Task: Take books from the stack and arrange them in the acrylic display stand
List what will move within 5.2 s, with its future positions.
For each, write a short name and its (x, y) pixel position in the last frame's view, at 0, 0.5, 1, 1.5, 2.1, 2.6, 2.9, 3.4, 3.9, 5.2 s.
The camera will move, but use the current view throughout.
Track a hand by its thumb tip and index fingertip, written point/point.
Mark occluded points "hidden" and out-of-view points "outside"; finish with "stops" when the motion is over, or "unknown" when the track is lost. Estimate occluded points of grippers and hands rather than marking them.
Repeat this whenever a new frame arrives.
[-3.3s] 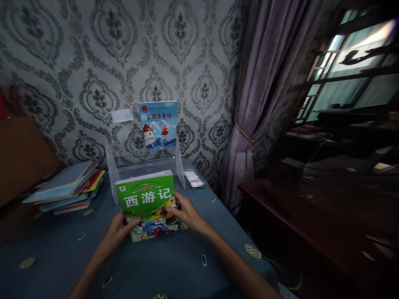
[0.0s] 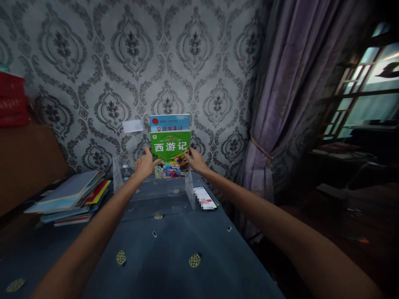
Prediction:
gray notebook: (72, 184) (72, 184) (72, 184) (72, 184) (72, 184) (72, 184) (72, 186) (71, 189) (71, 186) (88, 237)
left hand: (159, 159)/(150, 152) (159, 159)/(152, 151) (159, 159)/(151, 152) (159, 160)/(150, 153) (158, 164)/(151, 155) (93, 185)/(82, 180) (82, 188)/(73, 187) (73, 199)/(76, 189) (72, 196)/(76, 196) (79, 272)/(96, 247)
right hand: (185, 154)/(182, 150) (185, 153)/(182, 149) (185, 153)/(182, 149) (185, 155)/(185, 147) (185, 161)/(187, 155) (187, 221)/(183, 214) (172, 238)/(168, 235) (170, 242)/(167, 243) (171, 245)/(166, 247) (100, 229)/(99, 230)

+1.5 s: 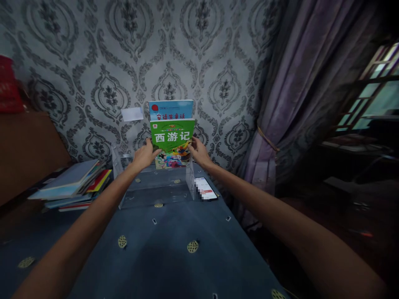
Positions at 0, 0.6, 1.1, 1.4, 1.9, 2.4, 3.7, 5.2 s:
gray notebook: (74, 174) (74, 174) (74, 174) (73, 175) (72, 178) (72, 175) (90, 224) (140, 261)
left hand: (160, 150)/(151, 143) (159, 154)/(151, 145) (93, 175)/(83, 169) (83, 177)/(75, 176) (75, 187)/(77, 178) (73, 185)/(78, 184) (83, 254)/(98, 232) (139, 229)/(144, 222)
right hand: (187, 145)/(187, 136) (187, 151)/(189, 145) (187, 211)/(183, 203) (172, 226)/(168, 223) (170, 230)/(167, 230) (171, 233)/(166, 233) (101, 216)/(101, 217) (159, 235)/(151, 232)

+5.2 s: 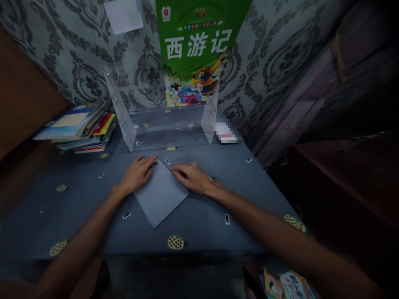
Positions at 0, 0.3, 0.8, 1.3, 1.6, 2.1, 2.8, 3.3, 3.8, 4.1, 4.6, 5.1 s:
gray notebook: (158, 191) (154, 192) (155, 194) (153, 193) (151, 192) (152, 190) (151, 201) (152, 222) (151, 172) (155, 162) (172, 178) (172, 180)
left hand: (153, 168)/(158, 162) (126, 158)/(132, 153) (127, 163)/(133, 158) (152, 179)/(164, 175) (165, 197)/(180, 197) (168, 217)/(180, 207) (144, 270)/(153, 211) (134, 240)/(152, 229) (115, 156)/(126, 166) (127, 132)/(134, 135) (150, 161)/(150, 153) (151, 164)/(154, 155)
right hand: (174, 173)/(166, 171) (163, 178)/(155, 178) (147, 176)/(142, 170) (158, 164)/(149, 160) (157, 167)/(150, 161) (156, 172)/(151, 166) (162, 208)/(155, 193) (173, 261)/(159, 222) (173, 176)/(178, 186) (174, 161)/(179, 169) (179, 166)/(188, 172) (155, 176)/(150, 165)

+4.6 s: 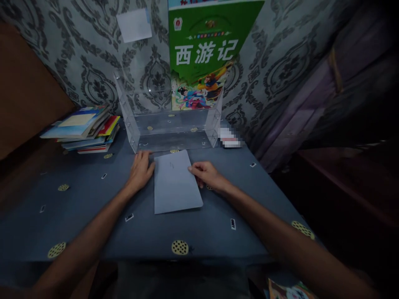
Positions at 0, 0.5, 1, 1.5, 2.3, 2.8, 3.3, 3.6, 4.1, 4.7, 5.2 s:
gray notebook: (176, 180) (176, 183) (175, 183) (174, 182) (166, 184) (164, 183) (164, 184) (164, 184) (169, 178) (169, 167) (174, 163)
left hand: (154, 163)/(153, 155) (154, 166)/(158, 157) (156, 165)/(159, 164) (157, 165)/(159, 164) (164, 170)/(164, 167) (181, 189)/(181, 166) (166, 172)/(163, 160) (159, 167)/(156, 155) (159, 156)/(159, 154) (148, 153)/(150, 153) (163, 164)/(156, 169)
right hand: (184, 168)/(192, 175) (158, 178)/(154, 167) (182, 169)/(179, 157) (191, 213)/(181, 172) (191, 179)/(182, 168) (194, 169)/(186, 163) (191, 172)/(184, 168) (187, 179)/(182, 177) (187, 177)/(194, 174) (189, 167)/(188, 171) (194, 162)/(196, 168)

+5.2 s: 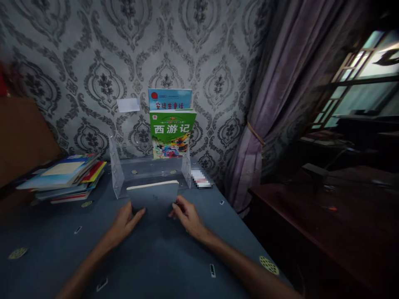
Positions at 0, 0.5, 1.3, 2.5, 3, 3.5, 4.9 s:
gray notebook: (154, 206) (156, 178) (173, 143) (176, 135) (176, 132) (175, 132) (171, 138)
left hand: (144, 207)/(138, 213) (144, 186)/(141, 173) (157, 145)/(156, 143) (160, 137)/(161, 136) (161, 134)/(161, 136) (159, 137)/(157, 138) (157, 144)/(153, 143)
right hand: (171, 204)/(174, 209) (172, 178)/(175, 184) (195, 141)/(189, 134) (192, 143)/(192, 126) (191, 144)/(191, 128) (188, 147)/(192, 129) (182, 152)/(183, 140)

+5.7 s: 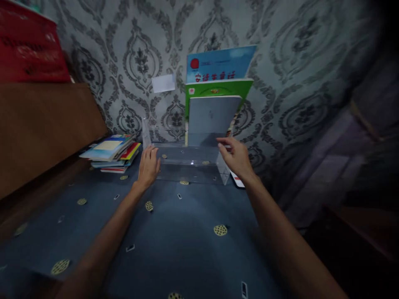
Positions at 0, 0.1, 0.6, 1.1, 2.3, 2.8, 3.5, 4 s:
blue paperback with a cream panel: (107, 147) (107, 147) (105, 146) (103, 148) (94, 170) (95, 189) (108, 204) (129, 202)
left hand: (158, 158)/(159, 148) (146, 154)/(147, 146) (109, 157)/(114, 151) (105, 161)/(110, 155) (110, 172)/(110, 154) (104, 194)/(114, 174) (119, 213)/(132, 203) (139, 218)/(149, 206)
right hand: (218, 144)/(213, 140) (214, 146)/(209, 144) (201, 155)/(196, 155) (191, 165)/(185, 165) (169, 205)/(164, 205) stops

